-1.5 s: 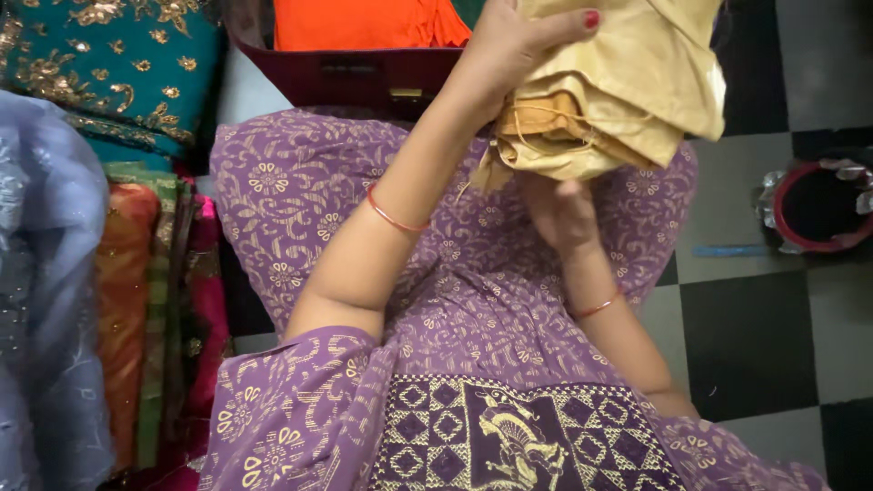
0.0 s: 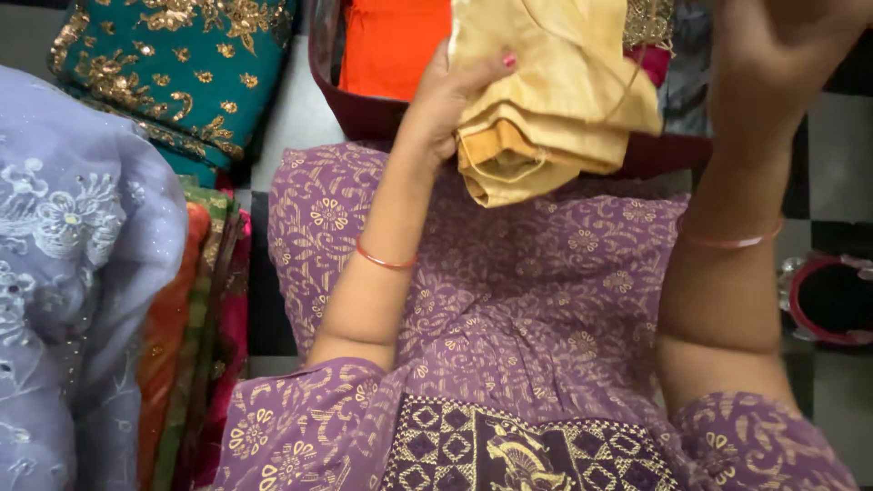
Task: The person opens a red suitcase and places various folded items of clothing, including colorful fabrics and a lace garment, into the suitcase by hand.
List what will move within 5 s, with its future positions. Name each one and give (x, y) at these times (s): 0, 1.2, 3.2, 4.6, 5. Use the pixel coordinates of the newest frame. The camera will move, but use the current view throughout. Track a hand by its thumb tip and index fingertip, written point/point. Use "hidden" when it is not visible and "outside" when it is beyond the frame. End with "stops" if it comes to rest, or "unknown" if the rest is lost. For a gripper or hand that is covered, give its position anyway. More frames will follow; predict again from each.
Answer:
pale gold folded blouse: (552, 89) (504, 93) (416, 44) (387, 26) (362, 74)
left hand: (509, 57)/(497, 28) (466, 30)/(447, 1) outside (401, 76)/(406, 43) (272, 206)/(264, 175)
right hand: (713, 7)/outside outside (427, 81)/(436, 68) (447, 53)/(432, 42) (417, 89)/(406, 68)

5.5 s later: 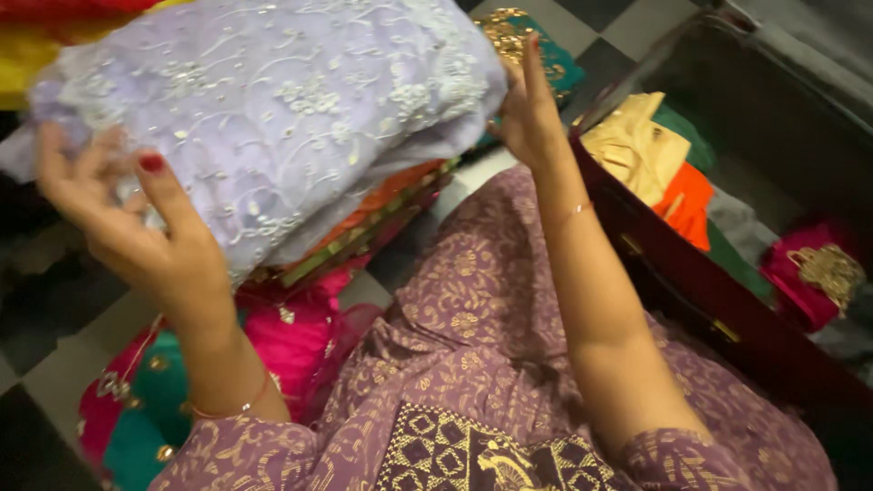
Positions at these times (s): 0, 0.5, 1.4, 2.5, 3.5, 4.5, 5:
lavender lace garment: (273, 116) (312, 122) (294, 114) (611, 175) (614, 183) stops
left hand: (167, 176)/(77, 155) (135, 185)/(97, 196) (151, 162)/(121, 148) (528, 139)/(508, 104) (695, 273)/(769, 199) (649, 283)/(705, 275) (690, 252)/(694, 223)
right hand: (531, 49)/(482, 53) (480, 20)/(444, 30) (462, 54)/(451, 36) (800, 260)/(816, 242) (728, 331)/(832, 258) (707, 308)/(747, 258) (694, 181)/(717, 147)

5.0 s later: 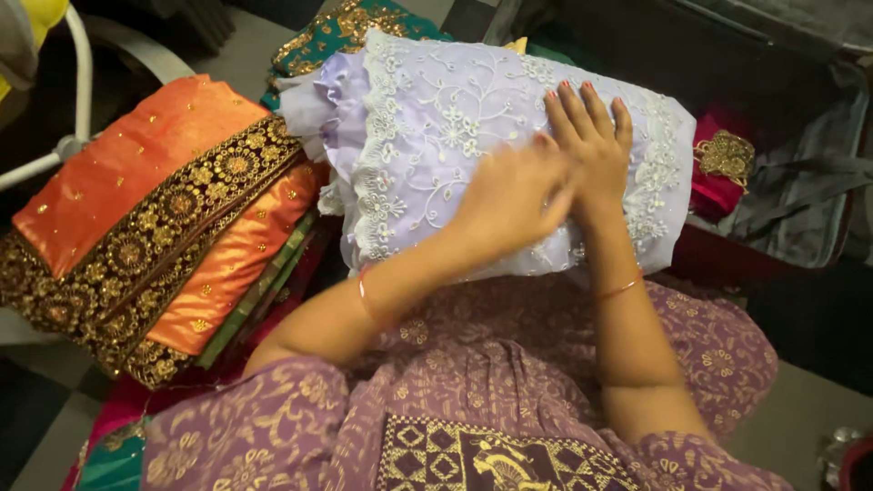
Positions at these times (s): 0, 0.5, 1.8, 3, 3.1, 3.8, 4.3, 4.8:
lavender lace garment: (498, 150) (508, 167) (513, 166) (667, 91) (651, 99) (610, 85) (615, 87) (605, 88)
left hand: (556, 202)/(554, 173) (526, 153)/(509, 94) (407, 135)/(339, 132) outside/(583, 0) outside/(582, 4) (548, 5)/(536, 18) outside outside
right hand: (542, 133)/(550, 94) (532, 134)/(536, 103) (660, 134)/(686, 134) (845, 115)/(821, 105) (825, 108)/(801, 101) (745, 68)/(748, 78) (738, 90)/(740, 101) (741, 88)/(752, 94)

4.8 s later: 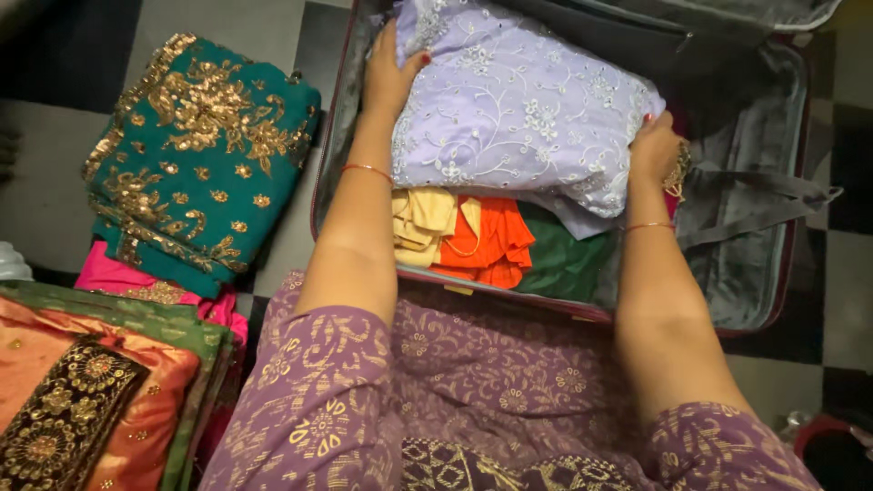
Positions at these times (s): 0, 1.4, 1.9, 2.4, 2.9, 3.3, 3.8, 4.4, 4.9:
orange saree with dark gold-embroidered border: (71, 402) (71, 402) (71, 402) (71, 402) (71, 402) (71, 402) (44, 414) (28, 398) (149, 335)
left hand: (429, 50)/(389, 9) (472, 138)/(499, 104) (495, 256)/(473, 231) (459, 307)/(447, 269) outside outside outside outside unknown
right hand: (647, 106)/(659, 108) (532, 165)/(529, 116) (546, 272)/(551, 249) (551, 283)/(573, 262) (503, 249)/(507, 222) (180, 283)/(181, 242) (91, 301)/(136, 295) (122, 276)/(154, 264) (235, 265)/(236, 254)

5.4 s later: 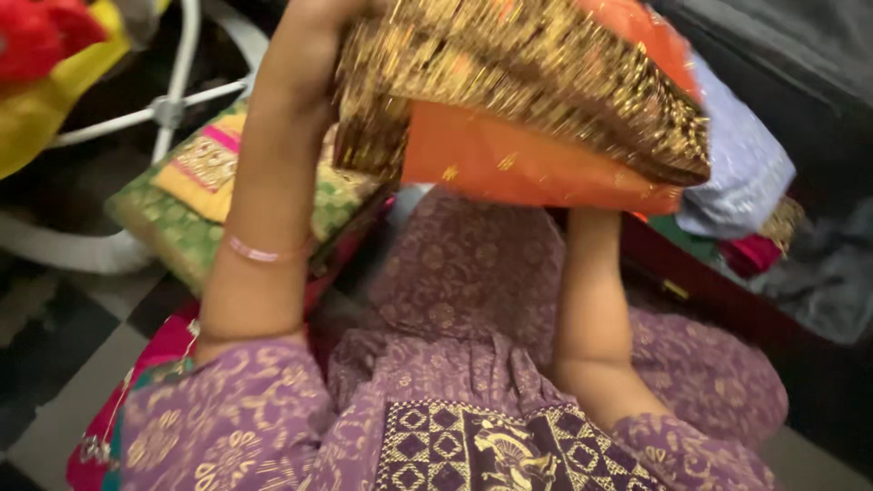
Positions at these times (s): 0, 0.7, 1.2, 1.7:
orange saree with dark gold-embroidered border: (525, 95) (504, 228) (523, 263) (674, 140)
left hand: (389, 29)/(387, 33) (388, 206)/(395, 208) (459, 235)/(471, 201) (609, 51)/(613, 47)
right hand: (606, 107)/(584, 67) (680, 227)/(609, 201) (604, 298)/(610, 264) (792, 146)/(800, 126)

